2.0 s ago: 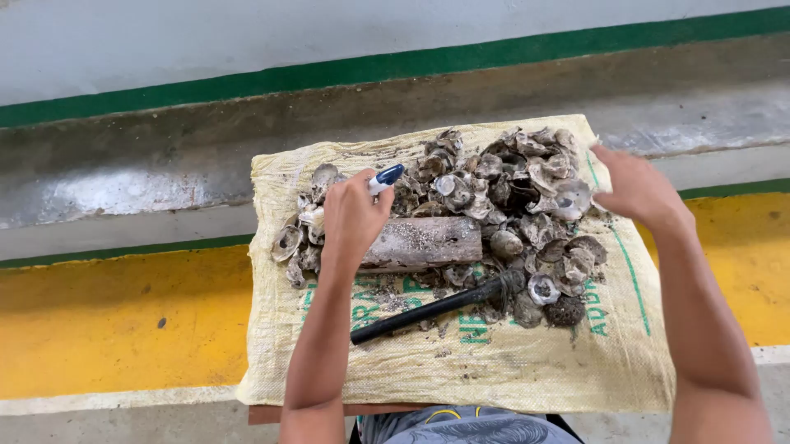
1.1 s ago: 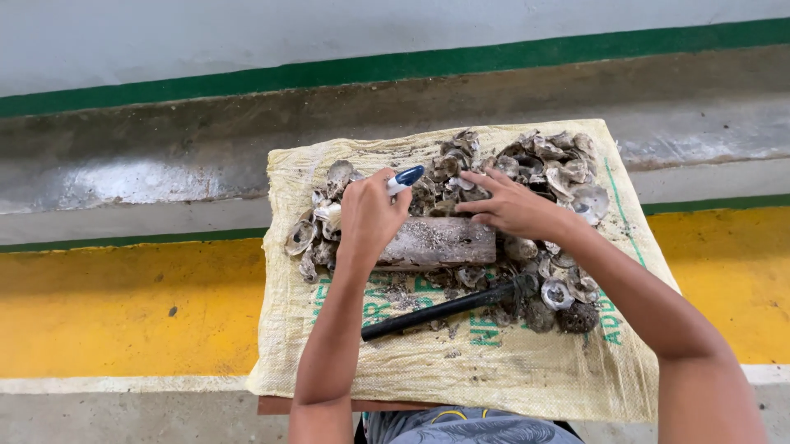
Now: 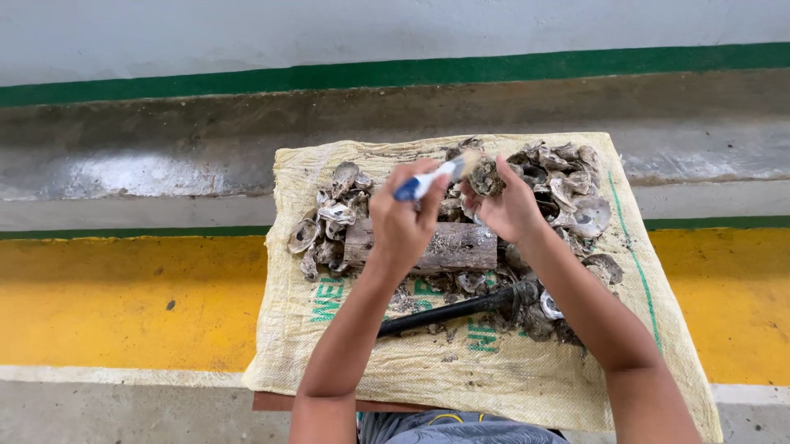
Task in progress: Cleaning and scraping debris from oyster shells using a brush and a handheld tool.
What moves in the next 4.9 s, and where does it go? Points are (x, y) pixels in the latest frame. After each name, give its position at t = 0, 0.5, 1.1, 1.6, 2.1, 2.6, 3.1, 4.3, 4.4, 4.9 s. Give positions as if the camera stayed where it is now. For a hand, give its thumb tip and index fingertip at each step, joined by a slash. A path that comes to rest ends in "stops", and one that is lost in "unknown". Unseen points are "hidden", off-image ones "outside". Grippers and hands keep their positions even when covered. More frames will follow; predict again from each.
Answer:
paintbrush with blue and white handle: (438, 176) (451, 188) (448, 190) (472, 212) (458, 205) (445, 189) (449, 204) (439, 194) (444, 203) (456, 208)
dark rough oyster shell: (485, 178) (486, 179) (495, 180) (504, 182) (502, 184) (487, 184) (488, 194) stops
left hand: (443, 176)/(438, 168) (456, 198)/(450, 191) (449, 198)/(447, 195) (476, 225)/(475, 216) (461, 218)/(458, 210) (449, 195)/(446, 190) (448, 203)/(447, 198) (444, 212)/(447, 205) (452, 223)/(455, 213) (457, 226)/(462, 212)
right hand: (501, 159)/(476, 160) (516, 157)/(479, 152) (529, 152)/(486, 159) (530, 157)/(490, 162) (534, 156)/(485, 165) (540, 156)/(472, 166) (526, 199)/(472, 163) (548, 154)/(485, 179) (542, 149)/(480, 173) (534, 150)/(467, 168)

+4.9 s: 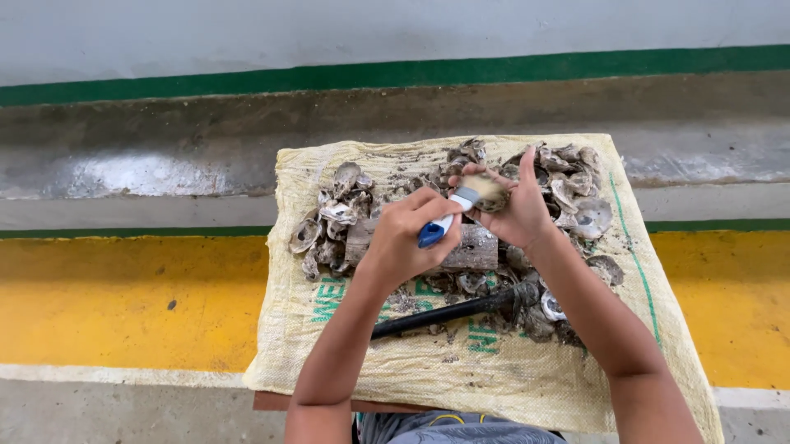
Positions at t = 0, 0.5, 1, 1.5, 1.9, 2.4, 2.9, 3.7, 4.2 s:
paintbrush with blue and white handle: (457, 206) (463, 213) (444, 210) (439, 195) (457, 212) (441, 207) (462, 222) (451, 213) (416, 199)
dark rough oyster shell: (491, 195) (488, 190) (485, 193) (484, 194) (488, 195) (490, 191) (493, 194) (483, 197) (474, 205)
left hand: (457, 224)/(463, 210) (463, 232)/(467, 225) (443, 231)/(448, 221) (441, 214)/(446, 202) (455, 231)/(461, 219) (447, 223)/(449, 211) (464, 238)/(470, 228) (450, 234)/(455, 219) (416, 206)/(419, 197)
right hand: (535, 149)/(468, 166) (511, 156)/(465, 168) (493, 167)/(466, 168) (527, 156)/(467, 178) (518, 153)/(471, 171) (520, 156)/(482, 171) (523, 158)/(483, 173) (522, 159)/(465, 178) (510, 165)/(461, 186)

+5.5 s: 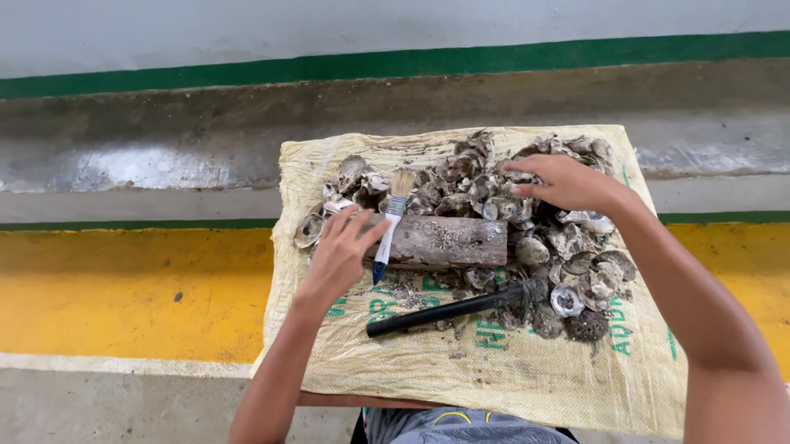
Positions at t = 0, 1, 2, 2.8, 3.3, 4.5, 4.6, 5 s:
black-handled hammer: (454, 310) (464, 296) (447, 265) (423, 256) (448, 268) (446, 279) (440, 272) (430, 264)
grey and white oyster shell: hidden (517, 169) (510, 227) stops
left hand: (349, 241)/(386, 221) (436, 326)/(430, 313) (428, 312)/(421, 273) (426, 312)/(410, 272) (435, 321)/(426, 284) (430, 320)/(419, 279) (430, 320)/(422, 279) (427, 318)/(414, 278)
right hand: (512, 191)/(504, 163) (522, 153)/(503, 156) (499, 249)/(509, 204) stops

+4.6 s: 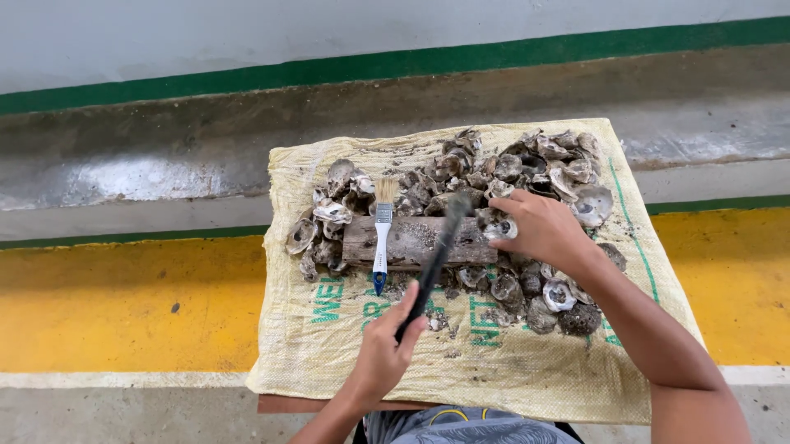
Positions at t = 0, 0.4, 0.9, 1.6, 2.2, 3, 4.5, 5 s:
paintbrush with blue and white handle: (383, 231) (383, 231) (383, 231) (383, 231) (383, 231) (378, 221) (454, 202) (448, 193)
black-handled hammer: (431, 271) (421, 264) (442, 274) (442, 268) (468, 287) (455, 319) stops
grey and white oyster shell: (497, 226) (497, 224) (498, 222) (504, 211) (528, 160) (509, 164) (485, 182) (483, 181)
left hand: (424, 320)/(414, 279) (421, 318)/(406, 279) (426, 322)/(410, 282) (432, 320)/(422, 283) (431, 322)/(435, 291) (359, 247)/(361, 231) (446, 219)/(443, 208) (453, 216)/(447, 203)
right hand: (492, 248)/(494, 201) (493, 247)/(495, 201) (489, 247)/(494, 200) (494, 238)/(500, 193) (524, 183)/(535, 143) (516, 155)/(508, 145) (504, 155)/(468, 165) (511, 151)/(465, 161)

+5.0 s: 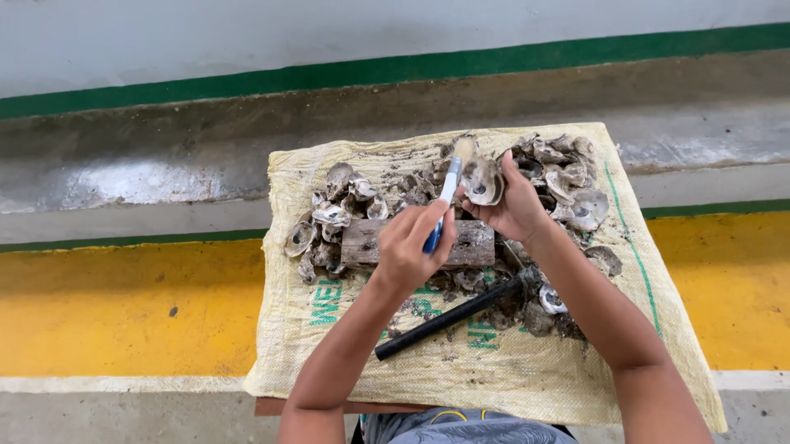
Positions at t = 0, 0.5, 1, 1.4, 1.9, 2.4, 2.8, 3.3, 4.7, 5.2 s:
paintbrush with blue and white handle: (448, 191) (457, 200) (451, 200) (456, 202) (463, 206) (466, 207) (458, 208) (447, 192) (456, 207) (464, 206)
grey and white oyster shell: (483, 181) (484, 183) (478, 179) (479, 170) (485, 166) (484, 163) (484, 169) (475, 174) (487, 163) (487, 167)
left hand: (453, 214)/(447, 202) (453, 220)/(453, 212) (443, 216)/(440, 208) (461, 224)/(457, 217) (463, 225)/(459, 216) (462, 229)/(460, 223) (460, 226)/(457, 219) (458, 217)/(452, 206) (459, 224)/(455, 217) (463, 229)/(458, 221)
right hand: (510, 152)/(465, 162) (517, 150)/(467, 160) (497, 154)/(473, 152) (502, 155)/(482, 143) (507, 153)/(492, 140) (508, 152)/(492, 138) (508, 156)/(489, 140) (498, 162)/(481, 144) (511, 157)/(495, 133) (513, 157)/(494, 136)

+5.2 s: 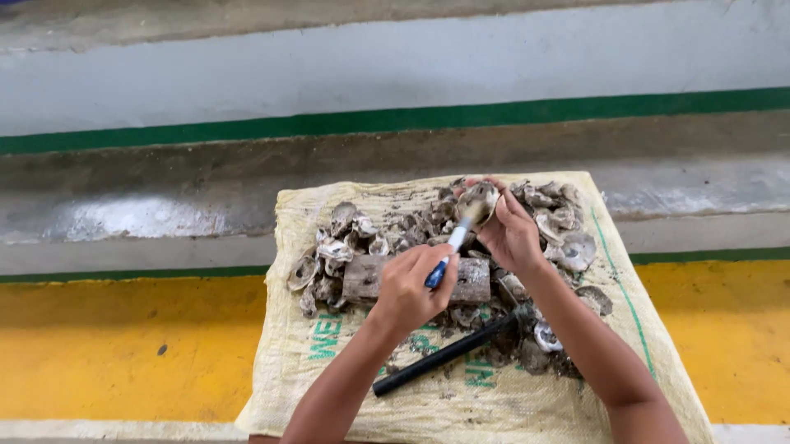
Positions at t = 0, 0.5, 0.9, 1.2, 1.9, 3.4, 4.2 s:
left hand: (456, 259)/(452, 251) (453, 260)/(450, 252) (449, 251)/(446, 247) (451, 252)/(448, 250) (454, 252)/(450, 242) (455, 253)/(450, 243) (453, 248)/(449, 232)

